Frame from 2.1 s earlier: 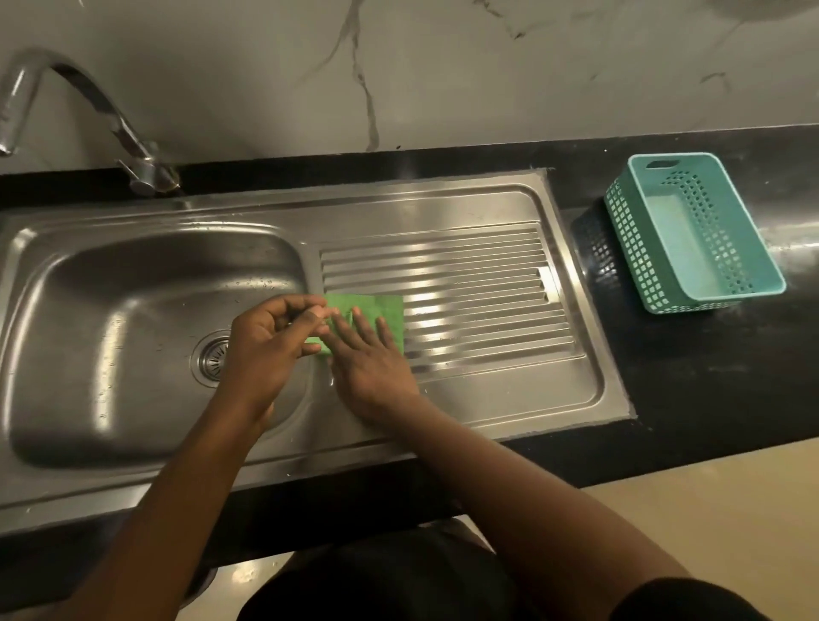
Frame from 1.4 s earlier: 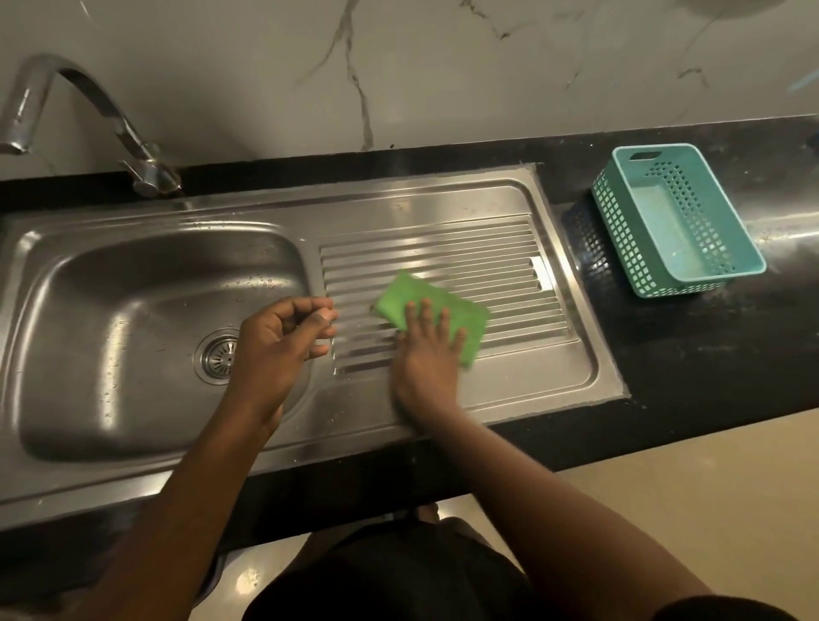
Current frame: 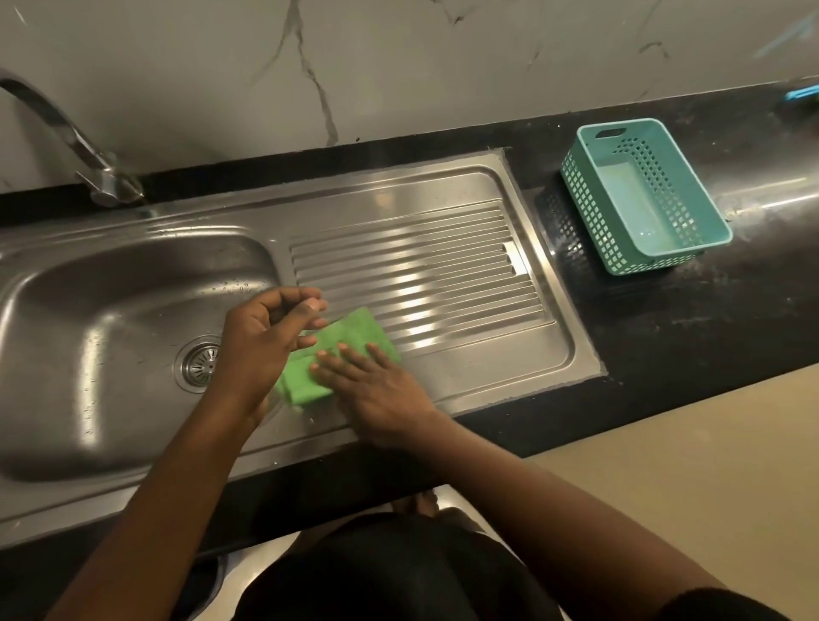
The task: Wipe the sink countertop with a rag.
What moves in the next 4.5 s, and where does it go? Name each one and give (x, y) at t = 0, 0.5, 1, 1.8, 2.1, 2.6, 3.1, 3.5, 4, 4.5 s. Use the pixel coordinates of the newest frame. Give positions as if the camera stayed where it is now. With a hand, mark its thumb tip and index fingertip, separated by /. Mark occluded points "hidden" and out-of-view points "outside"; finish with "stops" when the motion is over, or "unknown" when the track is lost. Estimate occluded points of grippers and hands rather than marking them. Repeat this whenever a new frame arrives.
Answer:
green cleaning rag: (335, 356) (476, 303) (306, 340) (324, 297) (306, 354) (519, 329) (284, 419) (420, 396) (428, 399) (277, 463)
left hand: (312, 304)/(318, 295) (310, 310)/(317, 301) (292, 292)/(299, 283) (276, 307)/(282, 297) (274, 318)/(279, 310) (306, 353)/(313, 342) (275, 365)/(283, 353) (252, 361)/(261, 351) (265, 364)/(274, 352) (229, 361)/(237, 351)
right hand: (339, 398)/(317, 362) (449, 320)/(463, 288) (311, 381)/(286, 349) (304, 337)/(306, 300) (309, 401)/(289, 369) (515, 359)/(510, 325) (256, 473)/(254, 428) (439, 434)/(427, 401) (426, 444)/(423, 402) (326, 508)/(288, 464)

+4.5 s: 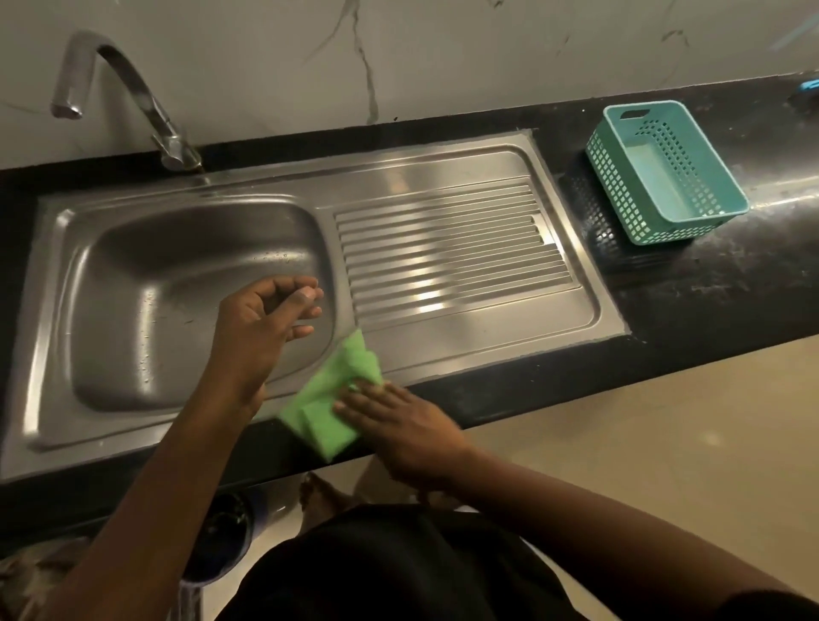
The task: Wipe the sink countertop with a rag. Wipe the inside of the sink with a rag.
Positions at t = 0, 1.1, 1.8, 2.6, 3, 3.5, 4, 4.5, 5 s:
green cleaning rag: (331, 397) (328, 393) (28, 442) (15, 284) (41, 435) (51, 294) (24, 178) (202, 185) (261, 200)
left hand: (305, 290)/(311, 282) (138, 395)/(141, 383) outside outside outside outside outside outside (25, 276)/(25, 264)
right hand: (375, 439)/(342, 399) (311, 437)/(297, 399) (19, 496)/(0, 461) (23, 316)/(11, 283) (62, 461)/(17, 447) (103, 327)/(46, 288) (35, 197)/outside (229, 214)/(177, 186) (277, 216)/(267, 199)

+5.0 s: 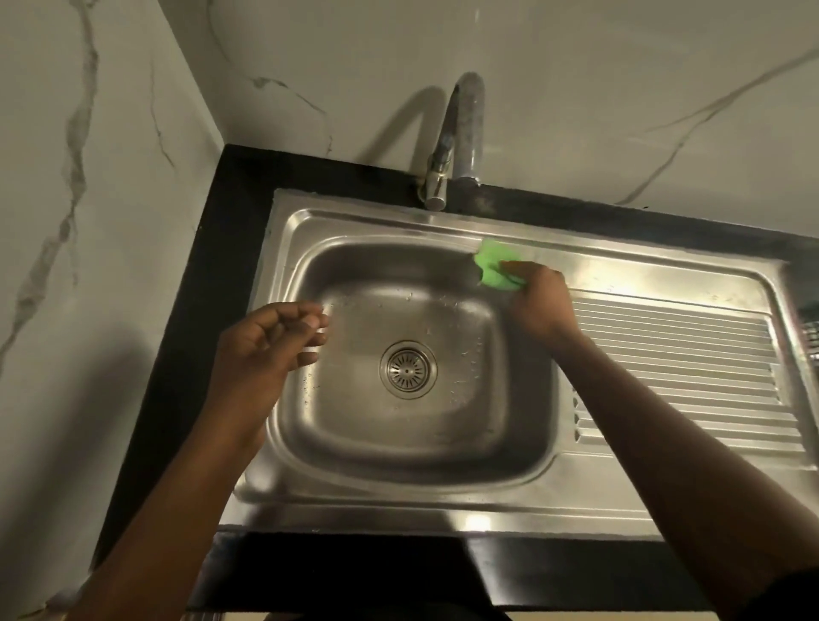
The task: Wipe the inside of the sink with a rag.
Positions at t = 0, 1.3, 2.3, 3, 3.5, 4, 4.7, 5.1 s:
green cleaning rag: (502, 265) (374, 224) (303, 452) (321, 281) (298, 419) (377, 462) (445, 457) (310, 417)
left hand: (309, 320)/(318, 310) (257, 302)/(266, 294) (240, 321)/(249, 311) (230, 317)/(241, 306) (263, 312)/(272, 301) (284, 323)/(294, 312) (269, 353)/(278, 338) (243, 368)/(251, 352)
right hand: (518, 291)/(505, 264) (367, 276)/(377, 227) (322, 438)/(311, 432) (298, 271)/(312, 277) (242, 429)/(289, 409) (385, 464)/(391, 461) (451, 461)/(461, 477) (295, 432)/(301, 433)

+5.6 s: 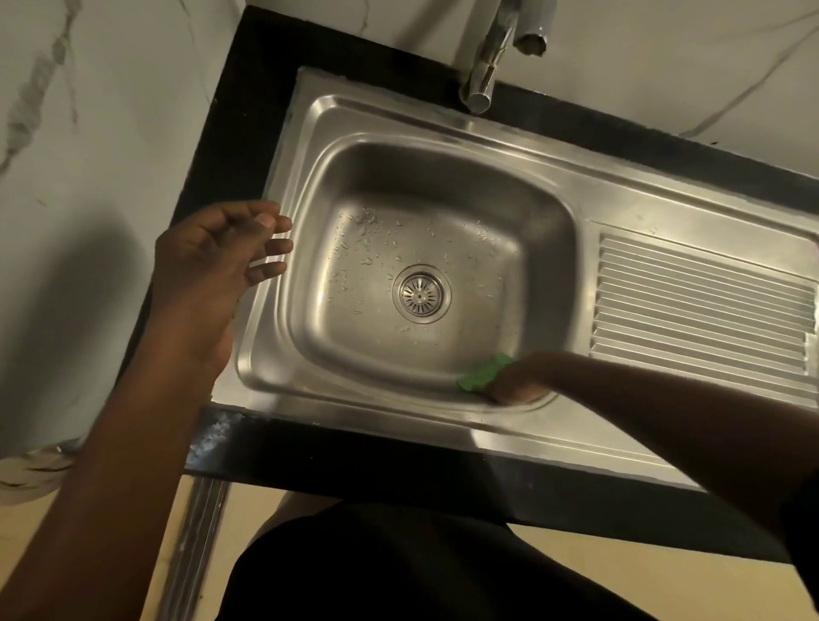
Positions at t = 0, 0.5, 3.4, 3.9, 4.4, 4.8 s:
green cleaning rag: (486, 375) hidden hidden (372, 208) (496, 216) (525, 278)
left hand: (262, 223)/(274, 213) (256, 244)/(271, 235) (290, 180)/(303, 172) (296, 203)/(306, 194) (302, 226)/(314, 215) (333, 254)/(345, 243)

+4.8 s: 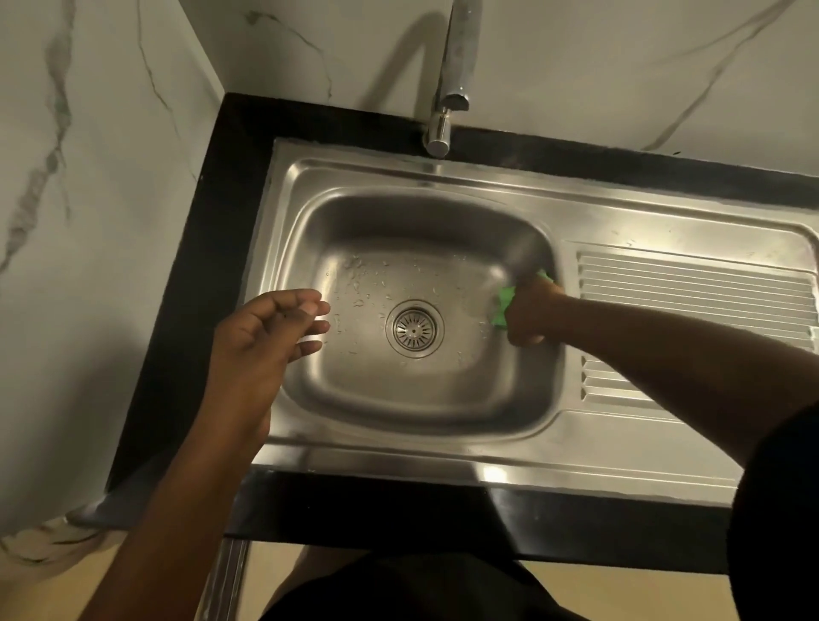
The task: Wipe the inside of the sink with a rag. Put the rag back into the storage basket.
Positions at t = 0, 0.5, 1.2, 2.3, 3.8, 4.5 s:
green cleaning rag: (509, 302) (494, 411) (482, 383) (673, 609) outside outside
left hand: (304, 305)/(315, 293) (338, 324)/(351, 312) (484, 382)/(481, 387) (658, 590)/(667, 533) outside outside
right hand: (528, 332)/(529, 330) (498, 419)/(524, 418) (500, 399)/(476, 358) (768, 598)/(772, 548) outside outside

